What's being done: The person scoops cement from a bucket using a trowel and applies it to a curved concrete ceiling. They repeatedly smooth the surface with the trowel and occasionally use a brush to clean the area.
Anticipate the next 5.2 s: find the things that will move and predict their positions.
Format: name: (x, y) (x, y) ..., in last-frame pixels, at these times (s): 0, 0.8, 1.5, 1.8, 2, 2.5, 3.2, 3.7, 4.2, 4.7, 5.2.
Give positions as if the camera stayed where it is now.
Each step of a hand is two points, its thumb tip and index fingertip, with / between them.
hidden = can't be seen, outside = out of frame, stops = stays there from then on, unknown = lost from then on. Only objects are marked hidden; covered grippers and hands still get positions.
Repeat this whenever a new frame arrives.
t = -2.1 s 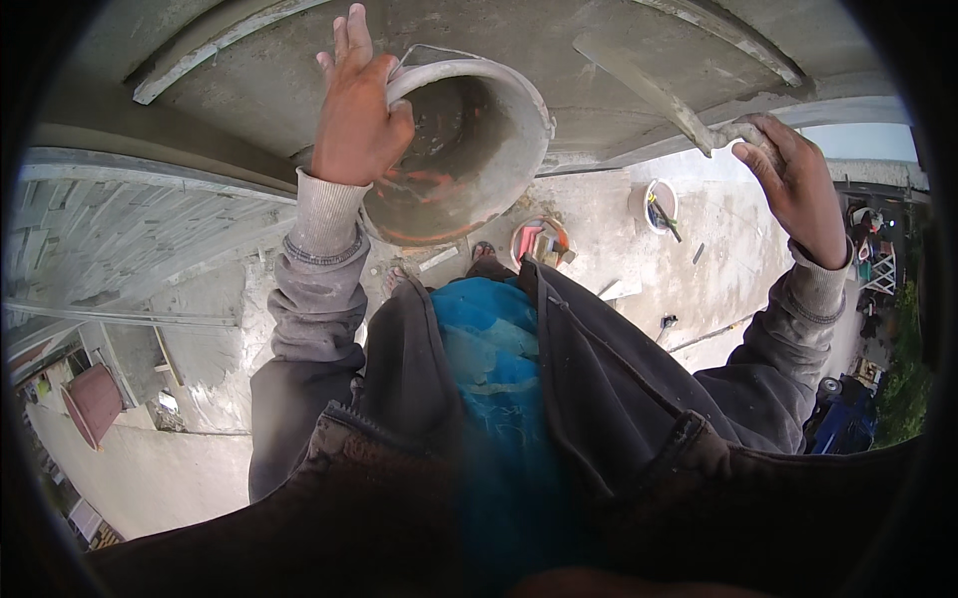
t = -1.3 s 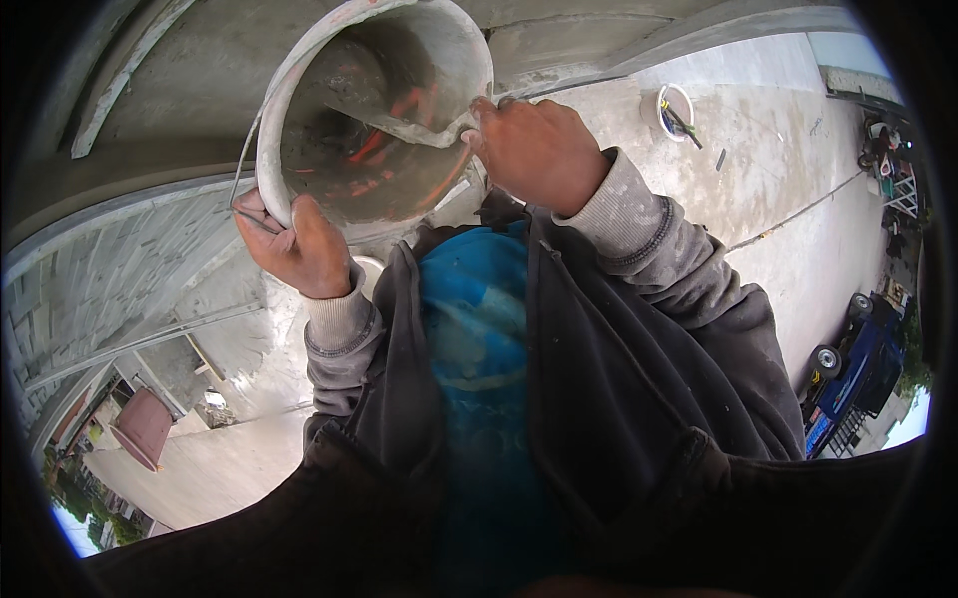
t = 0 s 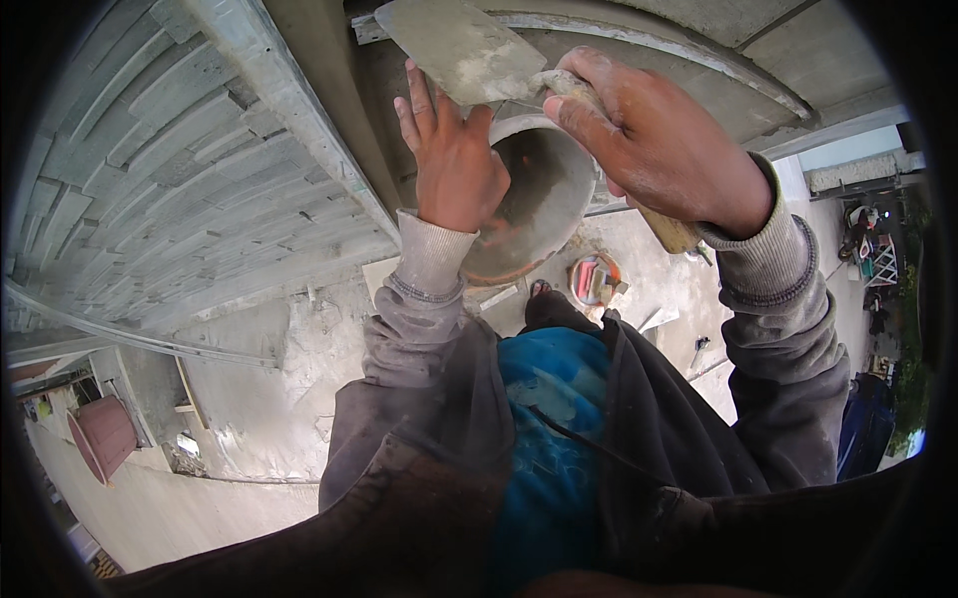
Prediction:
cement-coated plastic bucket: (524, 194) (515, 202) (520, 178) (518, 179) (521, 177) (517, 182) (534, 191) (569, 194) (554, 217) (667, 206) (675, 172)
metal trowel with wooden handle: (486, 63) (492, 105) (498, 15) (486, 25) (475, 13) (566, 26) (622, 217) (536, 213) (622, 219) (731, 91) (709, 71)
left hand: (478, 152)/(484, 118) (496, 112)/(479, 49) (466, 123)/(469, 99) (465, 123)/(464, 103) (468, 121)/(468, 96) (458, 123)/(464, 97) (471, 183)/(470, 162) (514, 233)/(498, 218) (505, 220)/(498, 200) (630, 166)/(644, 147) (640, 126)/(652, 109)
right hand: (556, 107)/(569, 90) (616, 109)/(602, 92) outside/(582, 0) outside/(571, 7) outside (641, 17)/(641, 22) (691, 222)/(687, 199) (581, 232)/(579, 232) (668, 255)/(651, 273) (783, 124)/(788, 108) (756, 94)/(762, 82)

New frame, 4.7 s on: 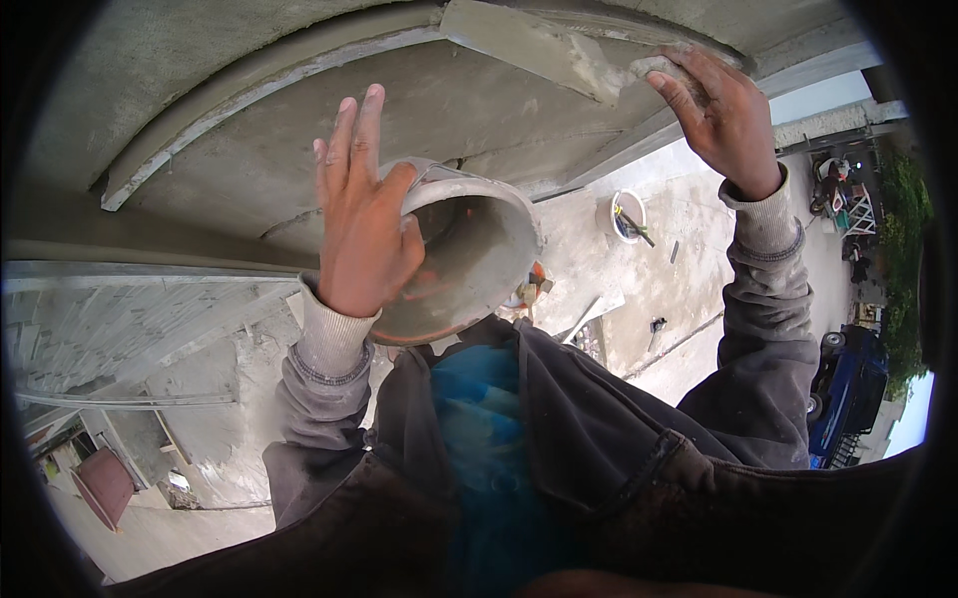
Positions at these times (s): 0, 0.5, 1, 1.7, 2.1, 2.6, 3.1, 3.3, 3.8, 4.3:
cement-coated plastic bucket: (452, 254) (487, 192) (491, 191) (495, 186) (544, 172) (515, 198) (505, 212) (493, 195) (538, 216) (532, 219)
metal trowel with wooden handle: (554, 54) (525, 35) (539, 38) (566, 221) (525, 169) (506, 203) (497, 239) (517, 237) (593, 253) (619, 333)
left hand: (388, 218)/(404, 187) (423, 148)/(439, 119) (431, 144)/(442, 113) (433, 201)/(428, 193) (475, 203)/(474, 190) (445, 210)/(438, 195) (427, 233)/(432, 193) (422, 221)/(412, 205) (470, 219)/(466, 193) (461, 222)/(456, 198)
right hand: (655, 81)/(665, 53) (613, 45)/(620, 25) (630, 48)/(629, 21) (642, 243)/(638, 218) (529, 234)/(538, 219) (540, 255)/(541, 235) (539, 302)/(546, 281) (539, 315)/(554, 292) (609, 322)/(622, 311) (638, 377)/(646, 369)

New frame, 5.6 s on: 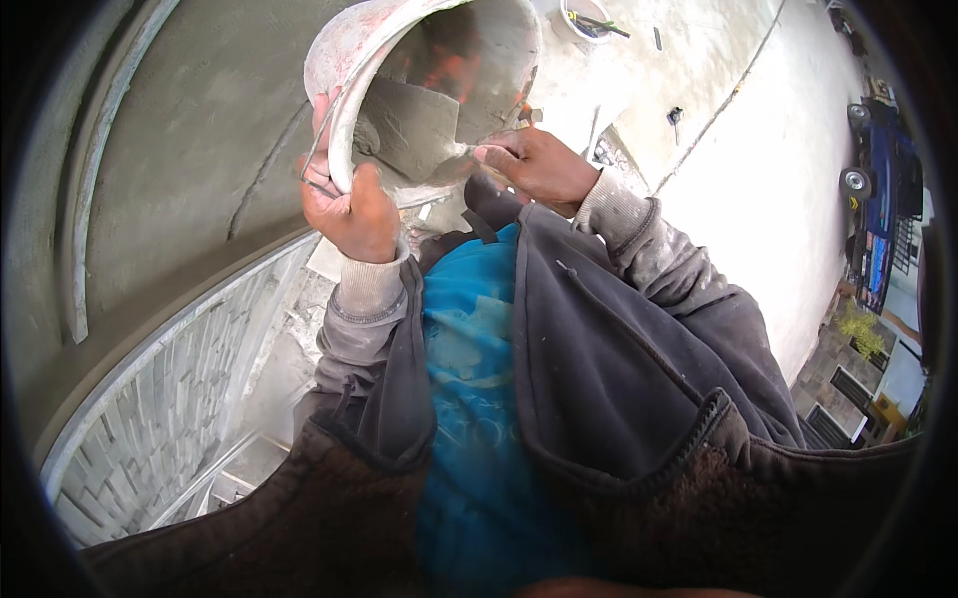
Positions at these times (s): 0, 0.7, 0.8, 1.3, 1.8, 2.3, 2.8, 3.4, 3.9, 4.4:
cement-coated plastic bucket: (427, 93) (420, 52) (420, 28) (376, 11) (456, 6) outside outside outside stops
metal trowel with wooden handle: (415, 135) outside outside outside outside outside outside hidden hidden hidden
left hand: (358, 169)/(343, 151) (352, 77)/(347, 33) (351, 50)/(347, 7) (327, 25)/outside outside outside outside stops
right hand: (482, 147)/(494, 168) outside unknown

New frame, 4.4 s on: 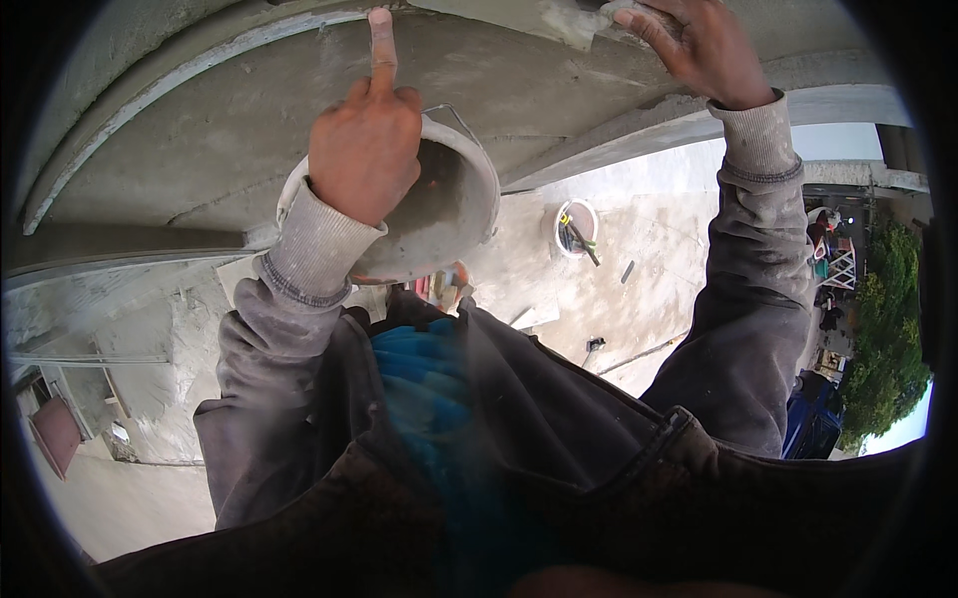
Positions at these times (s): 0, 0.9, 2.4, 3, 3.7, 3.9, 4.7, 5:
cement-coated plastic bucket: (434, 202) (398, 231) (354, 273) (339, 232) (356, 250) (344, 218) (356, 203) (362, 199)
metal trowel with wooden handle: (539, 18) (431, 205) (342, 262) (432, 262) (464, 15) (488, 6) (456, 25) (459, 9)
left hand: (379, 130)/(391, 119) (322, 234)/(322, 213) (283, 285)/(268, 267) (274, 223)/(276, 195) (303, 211)/(335, 172) (287, 189)/(315, 148) (291, 165)/(310, 131) (296, 163)/(312, 119)
right hand: (631, 23)/(625, 5) (457, 265)/(479, 252) (369, 314)/(390, 306) (455, 354)/(436, 327) (543, 81)/(550, 53) (564, 68)/(569, 42) (568, 46)/(554, 13) outside

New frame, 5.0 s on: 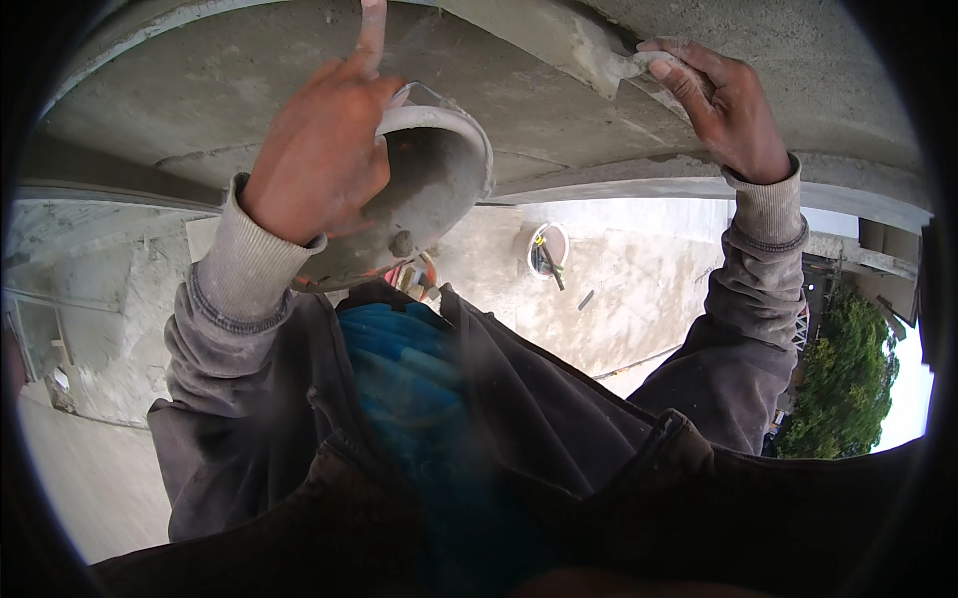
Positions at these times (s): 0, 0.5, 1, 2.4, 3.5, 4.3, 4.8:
cement-coated plastic bucket: (419, 191) (420, 189) (423, 193) (257, 248) (220, 226) (351, 227) (388, 194)
metal trowel with wooden handle: (566, 42) (588, 58) (594, 50) (483, 280) (308, 298) (512, 33) (523, 16)
left hand: (358, 135)/(387, 94) (366, 136)/(395, 93) (364, 133)/(394, 83) (175, 229)/(176, 212) (166, 203)/(172, 187) (305, 185)/(337, 156) (345, 124)/(382, 94)
right hand: (658, 72)/(645, 46) (685, 96)/(679, 62) (671, 85)/(674, 65) (528, 327)/(535, 313) (360, 362)/(363, 353) (619, 92)/(640, 65) (621, 56)/(634, 25)

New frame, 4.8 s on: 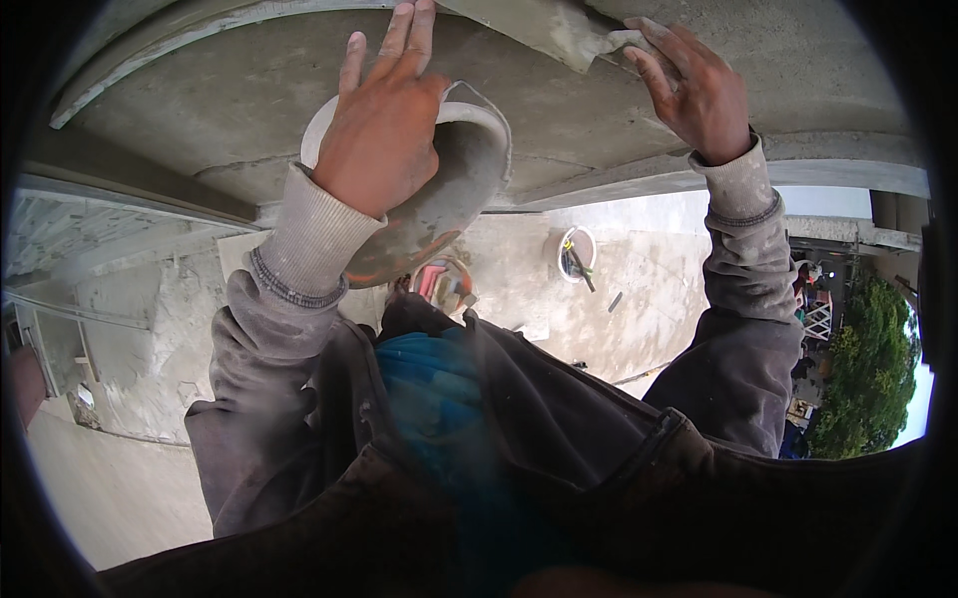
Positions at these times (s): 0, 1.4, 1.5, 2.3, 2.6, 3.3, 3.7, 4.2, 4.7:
cement-coated plastic bucket: (442, 187) (435, 188) (432, 191) (298, 192) (275, 186) (258, 227) (266, 267) (271, 254) (300, 233)
metal trowel with wooden handle: (546, 27) (675, 128) (681, 161) (431, 233) (485, 256) (475, 230) (379, 289) (341, 180) (307, 256)
left hand: (399, 125)/(431, 98) (399, 115)/(420, 92) (385, 131)/(402, 107) (213, 236)/(207, 216) (190, 243)/(182, 221) (176, 237)/(175, 217) (188, 222)/(189, 200) (228, 288)/(222, 232) (220, 264)/(209, 246)
right hand: (634, 56)/(641, 28) (733, 177)/(740, 158) (721, 217)/(724, 199) (499, 291)/(501, 257) (511, 317)/(499, 295) (533, 281)/(530, 276) (438, 309)/(444, 320) (380, 211)/(400, 184) (366, 299)/(377, 308)

